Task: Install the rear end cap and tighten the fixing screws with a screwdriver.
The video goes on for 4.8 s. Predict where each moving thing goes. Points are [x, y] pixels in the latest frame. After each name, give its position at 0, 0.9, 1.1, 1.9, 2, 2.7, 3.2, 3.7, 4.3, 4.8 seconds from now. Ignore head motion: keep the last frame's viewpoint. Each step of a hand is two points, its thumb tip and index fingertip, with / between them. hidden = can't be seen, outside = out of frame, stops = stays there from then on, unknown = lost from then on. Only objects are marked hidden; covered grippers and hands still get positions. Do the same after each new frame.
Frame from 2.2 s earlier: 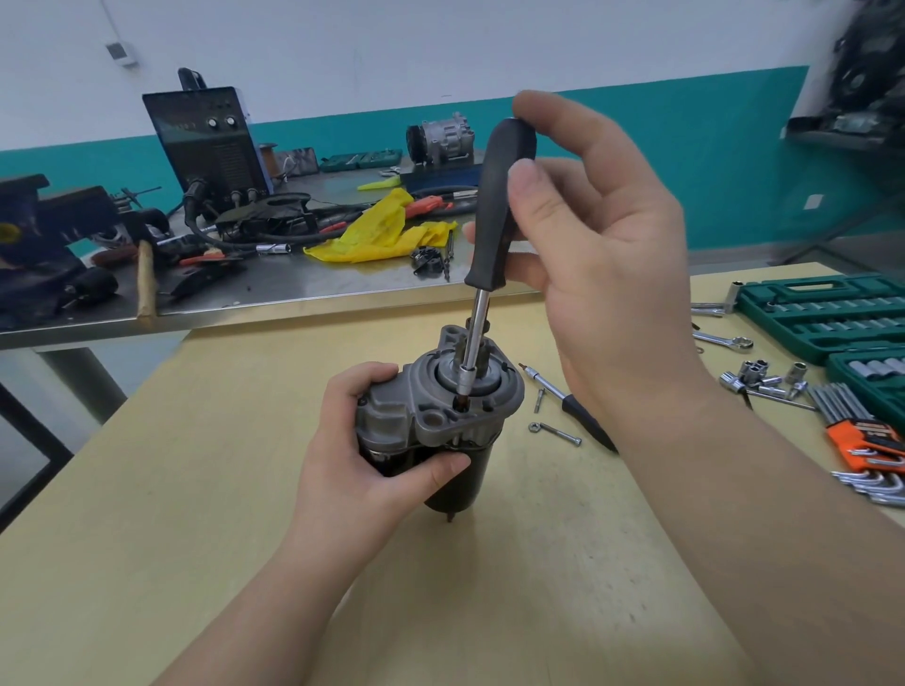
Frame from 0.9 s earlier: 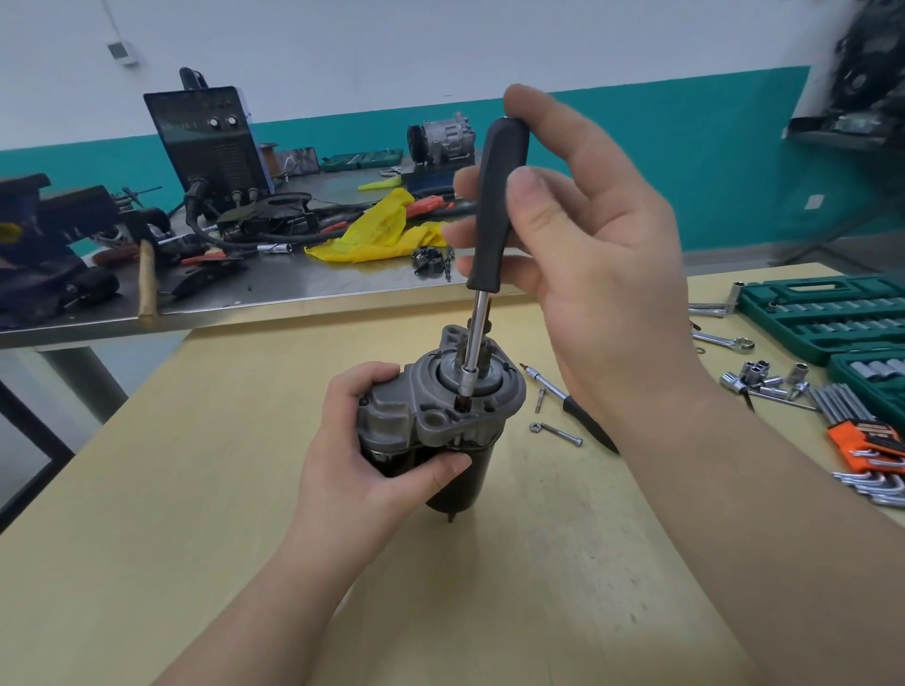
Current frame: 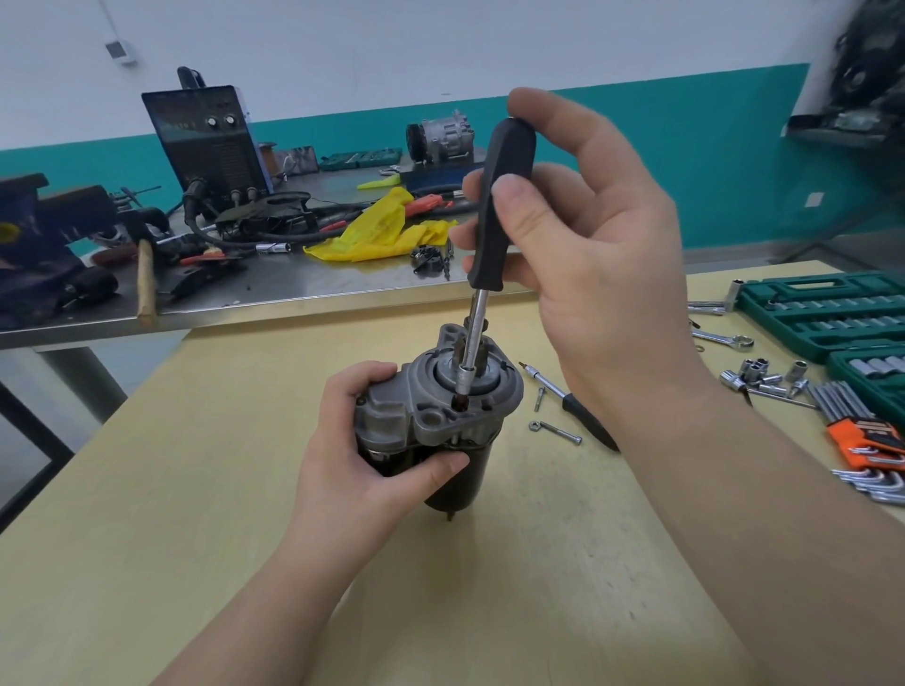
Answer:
right hand: [510, 190]/[513, 120] [516, 184]/[511, 123] [498, 185]/[516, 116] [487, 184]/[513, 110] [488, 181]/[508, 113] [511, 185]/[507, 127] [513, 182]/[502, 125] [493, 178]/[523, 128] [468, 192]/[508, 122] [495, 189]/[498, 130]

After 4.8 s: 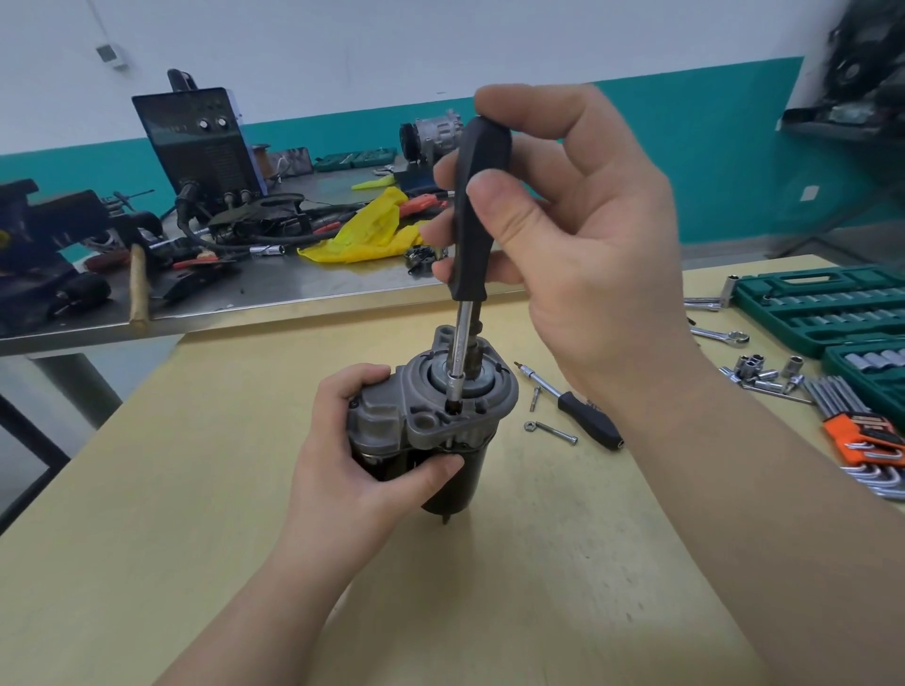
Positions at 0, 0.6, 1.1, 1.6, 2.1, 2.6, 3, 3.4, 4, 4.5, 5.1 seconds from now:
right hand: [480, 190]/[481, 130] [490, 189]/[479, 132] [470, 184]/[492, 123] [489, 192]/[487, 136] [520, 170]/[483, 134] [476, 179]/[506, 132] [507, 178]/[504, 143] [505, 163]/[510, 139] [471, 172]/[485, 117] [485, 169]/[498, 125] [480, 167]/[514, 136]

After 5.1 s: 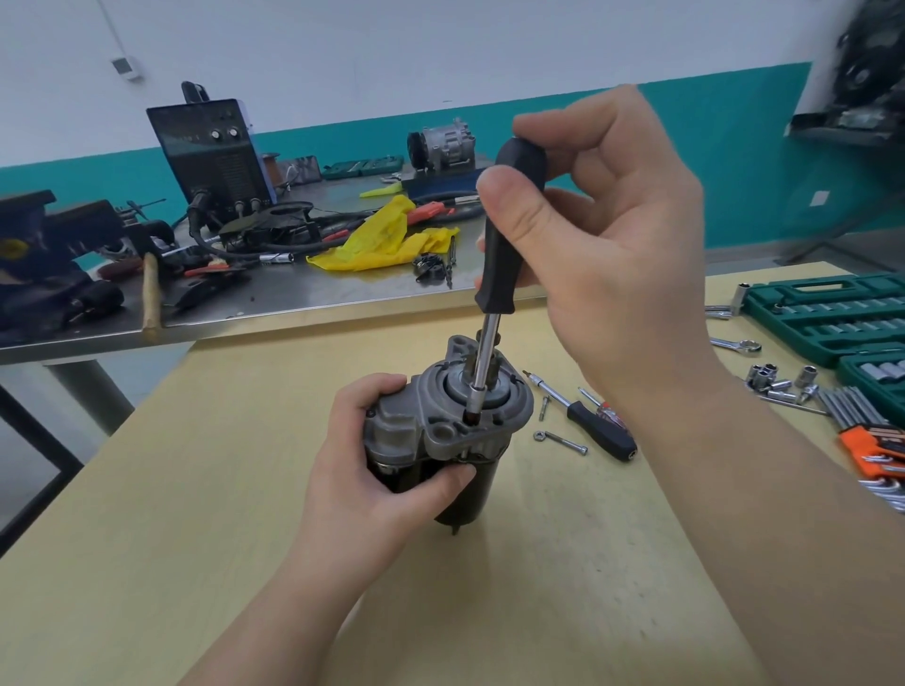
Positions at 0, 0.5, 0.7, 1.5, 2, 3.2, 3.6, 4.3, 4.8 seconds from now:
right hand: [493, 183]/[527, 153] [495, 184]/[514, 158] [481, 206]/[493, 153] [495, 208]/[498, 147] [500, 185]/[508, 145] [509, 216]/[501, 156] [500, 216]/[505, 157] [499, 205]/[483, 145] [479, 214]/[487, 147]

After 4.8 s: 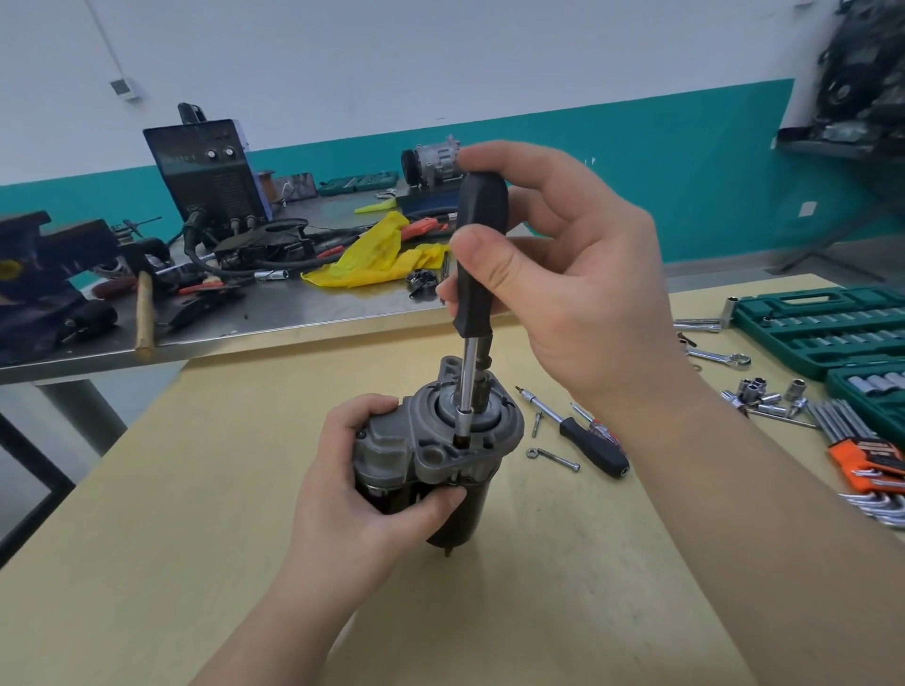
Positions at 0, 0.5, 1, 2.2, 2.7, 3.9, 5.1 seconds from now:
starter motor with grey end cap: [444, 453] [441, 452] [449, 452] [408, 460] [396, 470] [397, 457] [394, 454]
black-handled socket screwdriver: [474, 308] [471, 307] [472, 309] [512, 500] [505, 509] stops
long silver screw: [559, 460] [559, 460] [559, 460] [559, 460] [559, 460] [559, 460] [486, 370]
left hand: [459, 507]/[401, 406] [456, 508]/[397, 407] [473, 516]/[405, 408] [397, 498]/[366, 423] [376, 490]/[363, 418] [435, 517]/[353, 384] [435, 521]/[348, 384]
right hand: [462, 241]/[469, 177] [464, 226]/[474, 174] [459, 254]/[477, 183] [464, 443]/[466, 426] [431, 515]/[385, 424] [494, 438]/[448, 363] [497, 385]/[463, 366]

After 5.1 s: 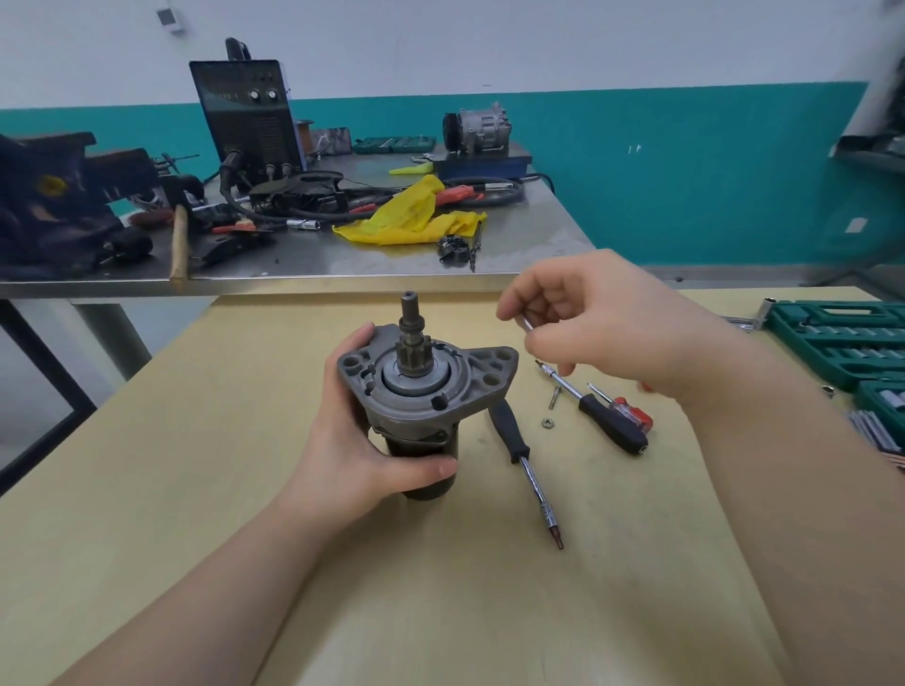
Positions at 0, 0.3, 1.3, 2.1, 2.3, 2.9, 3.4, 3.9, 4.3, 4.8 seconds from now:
long silver screw: [527, 324] [480, 334] [441, 368] [441, 387] [442, 387] [440, 393] [444, 403] [446, 408] [443, 408] [449, 415]
left hand: [452, 468]/[383, 328] [450, 464]/[382, 329] [448, 466]/[379, 329] [446, 456]/[377, 332] [444, 449]/[369, 329] [442, 442]/[356, 322] [448, 453]/[362, 326] [453, 456]/[365, 327] [468, 459]/[366, 324] [467, 454]/[377, 343]
right hand: [532, 343]/[501, 320] [472, 345]/[464, 327] [447, 372]/[421, 356] [450, 354]/[413, 347] [456, 358]/[417, 359] [441, 389]/[421, 382] [445, 404]/[434, 399] [449, 404]/[446, 410] [433, 401]/[443, 393] [495, 438]/[513, 428]

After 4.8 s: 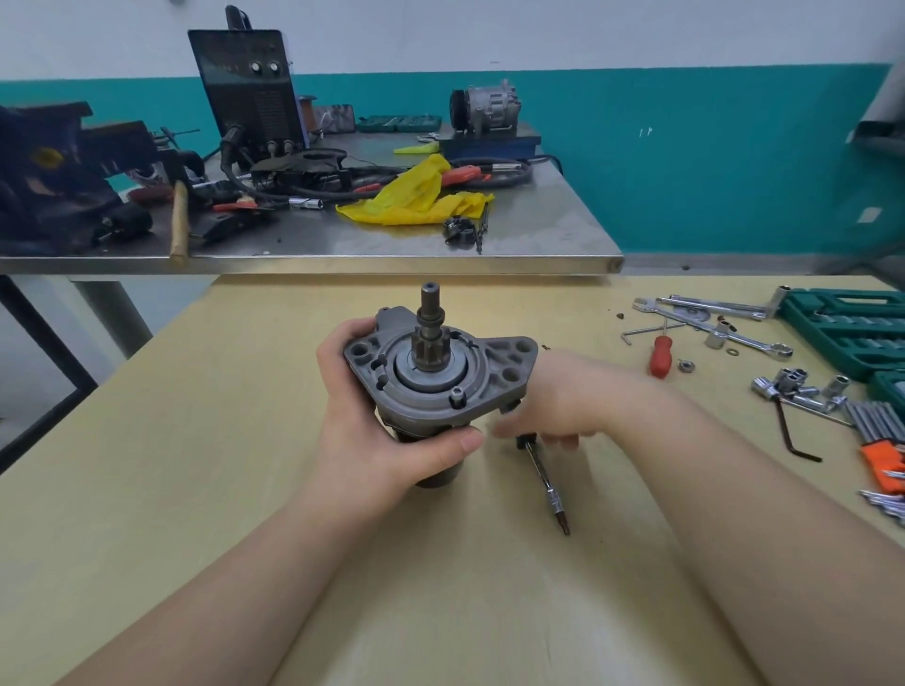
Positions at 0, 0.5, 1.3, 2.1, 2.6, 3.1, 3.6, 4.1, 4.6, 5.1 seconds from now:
black-handled socket screwdriver: [532, 451] [554, 328] [485, 204] [470, 213] [439, 207] [440, 205] [435, 203] [439, 207] [457, 208] [444, 205]
long silver screw: [457, 397] [448, 382] stops
right hand: [501, 423]/[520, 413] [545, 301]/[557, 231] [490, 191]/[545, 8] [465, 207]/outside [441, 142]/[413, 26] [447, 119]/[416, 2] [435, 134]/[421, 9] [426, 134]/outside [421, 132]/outside [440, 113]/[430, 17]

